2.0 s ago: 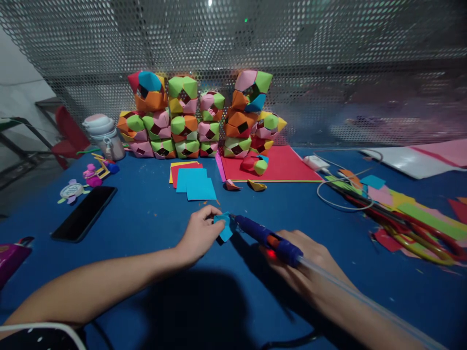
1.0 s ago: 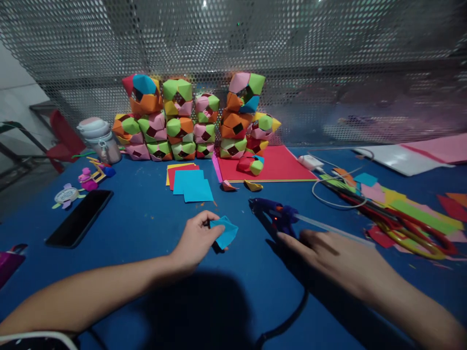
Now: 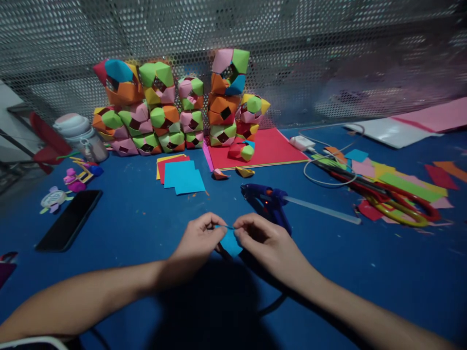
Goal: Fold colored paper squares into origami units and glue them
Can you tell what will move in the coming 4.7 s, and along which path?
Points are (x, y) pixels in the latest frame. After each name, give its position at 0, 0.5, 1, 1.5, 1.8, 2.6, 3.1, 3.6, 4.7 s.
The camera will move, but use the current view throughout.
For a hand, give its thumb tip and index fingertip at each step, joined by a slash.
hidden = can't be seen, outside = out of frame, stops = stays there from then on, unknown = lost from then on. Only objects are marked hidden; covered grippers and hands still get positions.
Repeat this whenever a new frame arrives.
blue folded origami unit: (230, 241) (232, 245) (229, 241) (232, 245) (230, 235) (228, 238) (226, 233) (220, 225) (225, 234)
left hand: (228, 229)/(228, 230) (232, 233)/(232, 233) (226, 229)/(223, 229) (232, 231)/(229, 235) (228, 227)/(225, 232) (232, 228)/(229, 228) (228, 225)/(225, 226) (221, 221)/(220, 217) (213, 202)/(214, 207)
right hand: (239, 232)/(235, 234) (239, 232)/(239, 230) (239, 231)/(235, 220) (239, 230)/(234, 235) (236, 231)/(234, 233) (236, 230)/(234, 237) stops

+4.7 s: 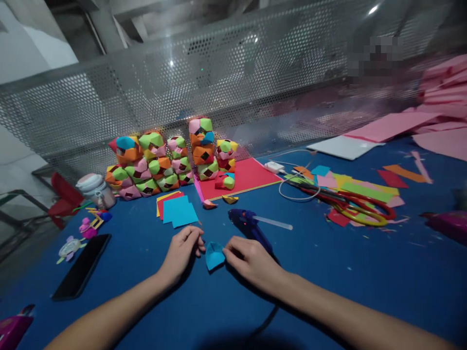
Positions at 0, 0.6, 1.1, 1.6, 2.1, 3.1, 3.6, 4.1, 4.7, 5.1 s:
blue hot glue gun: (245, 219) (245, 219) (245, 219) (245, 219) (245, 219) (245, 219) (252, 213) (260, 214) stops
blue folded origami unit: (215, 257) (212, 246) (208, 218) (213, 216) stops
pink folded origami unit: (209, 205) (209, 205) (209, 205) (209, 205) (209, 188) (212, 197) stops
blue paper square: (185, 216) (185, 216) (185, 216) (185, 216) (185, 216) (185, 216) (185, 216) (190, 213) (226, 260) (226, 265)
left hand: (202, 231)/(205, 235) (210, 239)/(209, 240) (205, 214)/(202, 209) (205, 202)/(207, 199) (210, 192)/(210, 186) (180, 216)/(182, 215) (182, 216)/(182, 210) (178, 213)/(178, 206) (211, 251)/(218, 243) (209, 251)/(212, 254)
right hand: (226, 250)/(228, 261) (229, 251)/(224, 248) (232, 263)/(234, 269) (232, 263)/(235, 269) (234, 264)/(235, 269) (263, 250)/(276, 252) (252, 226)/(262, 234) (252, 248)/(269, 259) (237, 252)/(232, 248) (239, 258)/(232, 264)

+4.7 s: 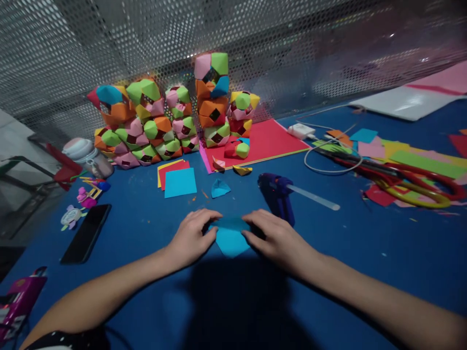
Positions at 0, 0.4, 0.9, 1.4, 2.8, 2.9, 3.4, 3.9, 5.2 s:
blue paper square: (232, 236) (227, 240) (223, 243) (223, 245) (230, 249) (226, 239) (224, 226) (225, 238) (219, 239)
left hand: (216, 228)/(224, 219) (213, 227)/(217, 229) (211, 232)/(214, 234) (209, 233)/(209, 237) (224, 238)/(227, 233) (221, 227)/(224, 229) (222, 225)/(220, 226) (215, 224)/(219, 226) (210, 223)/(217, 227)
right hand: (246, 230)/(240, 225) (247, 236)/(239, 241) (244, 247)/(241, 249) (247, 248)/(245, 251) (255, 239)/(244, 229) (251, 235)/(244, 218) (243, 224)/(241, 206) (246, 231)/(248, 234) (241, 250)/(234, 245)

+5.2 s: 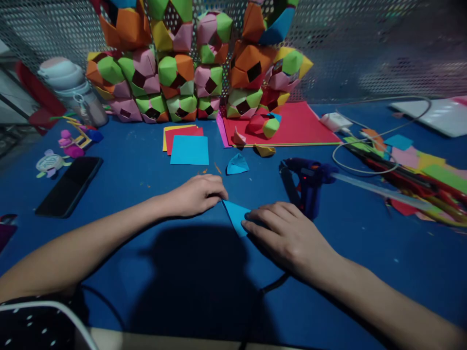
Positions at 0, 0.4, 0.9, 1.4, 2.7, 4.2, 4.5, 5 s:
blue paper square: (238, 216) (239, 216) (239, 216) (239, 216) (247, 217) (240, 214) (238, 211) (250, 204)
left hand: (220, 198)/(226, 203) (219, 198)/(227, 204) (218, 198)/(227, 205) (219, 198)/(227, 204) (237, 221)/(226, 221) (228, 213)/(226, 212) (228, 210)/(234, 202) (232, 201)/(236, 204)
right hand: (254, 231)/(243, 225) (255, 230)/(243, 224) (257, 232)/(245, 225) (255, 234)/(245, 225) (260, 237)/(247, 229) (264, 224)/(247, 209) (257, 215)/(246, 204) (263, 203)/(268, 178)

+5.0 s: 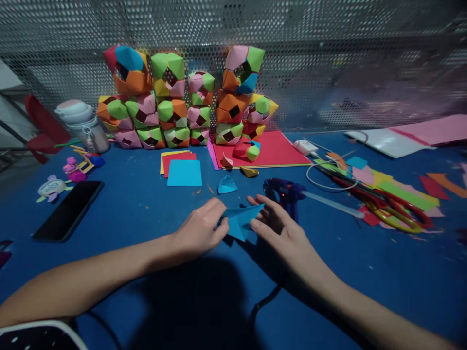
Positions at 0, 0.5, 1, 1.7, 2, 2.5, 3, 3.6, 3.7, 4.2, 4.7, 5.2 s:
blue paper square: (241, 221) (240, 227) (240, 227) (234, 235) (234, 238) (234, 239) (239, 215) (240, 228) (239, 227) (236, 227) (236, 228) (239, 234)
left hand: (226, 219)/(229, 221) (235, 227)/(235, 219) (235, 226)/(234, 217) (215, 220)/(222, 221) (215, 223)/(235, 223) (219, 225)/(234, 226) (231, 210)/(225, 197) (234, 228)/(235, 209) (233, 227)/(235, 210) (229, 222)/(232, 208) (228, 219)/(232, 209) (236, 222)/(236, 214)
right hand: (251, 219)/(254, 197) (249, 224)/(248, 198) (248, 228)/(250, 198) (248, 232)/(240, 203) (252, 237)/(235, 212) (258, 238)/(239, 223) (250, 221)/(248, 207) (244, 222)/(244, 210) (246, 220)/(245, 210) (248, 218)/(248, 210) (248, 216)/(250, 219) (250, 220)/(251, 212)

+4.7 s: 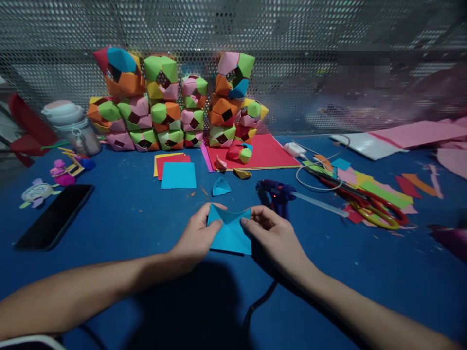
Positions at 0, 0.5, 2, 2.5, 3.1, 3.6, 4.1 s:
blue paper square: (230, 230) (234, 236) (229, 229) (234, 234) (235, 242) (231, 240) (230, 248)
left hand: (223, 222)/(226, 212) (230, 225)/(230, 216) (224, 224)/(226, 213) (226, 226)/(231, 219) (235, 231)/(239, 229) (237, 230)/(234, 231) (235, 221)/(234, 221)
right hand: (241, 219)/(244, 221) (243, 222)/(244, 214) (240, 222)/(242, 210) (243, 220)/(246, 212) (241, 227)/(242, 230) (239, 233)/(236, 229) (239, 231)/(235, 236)

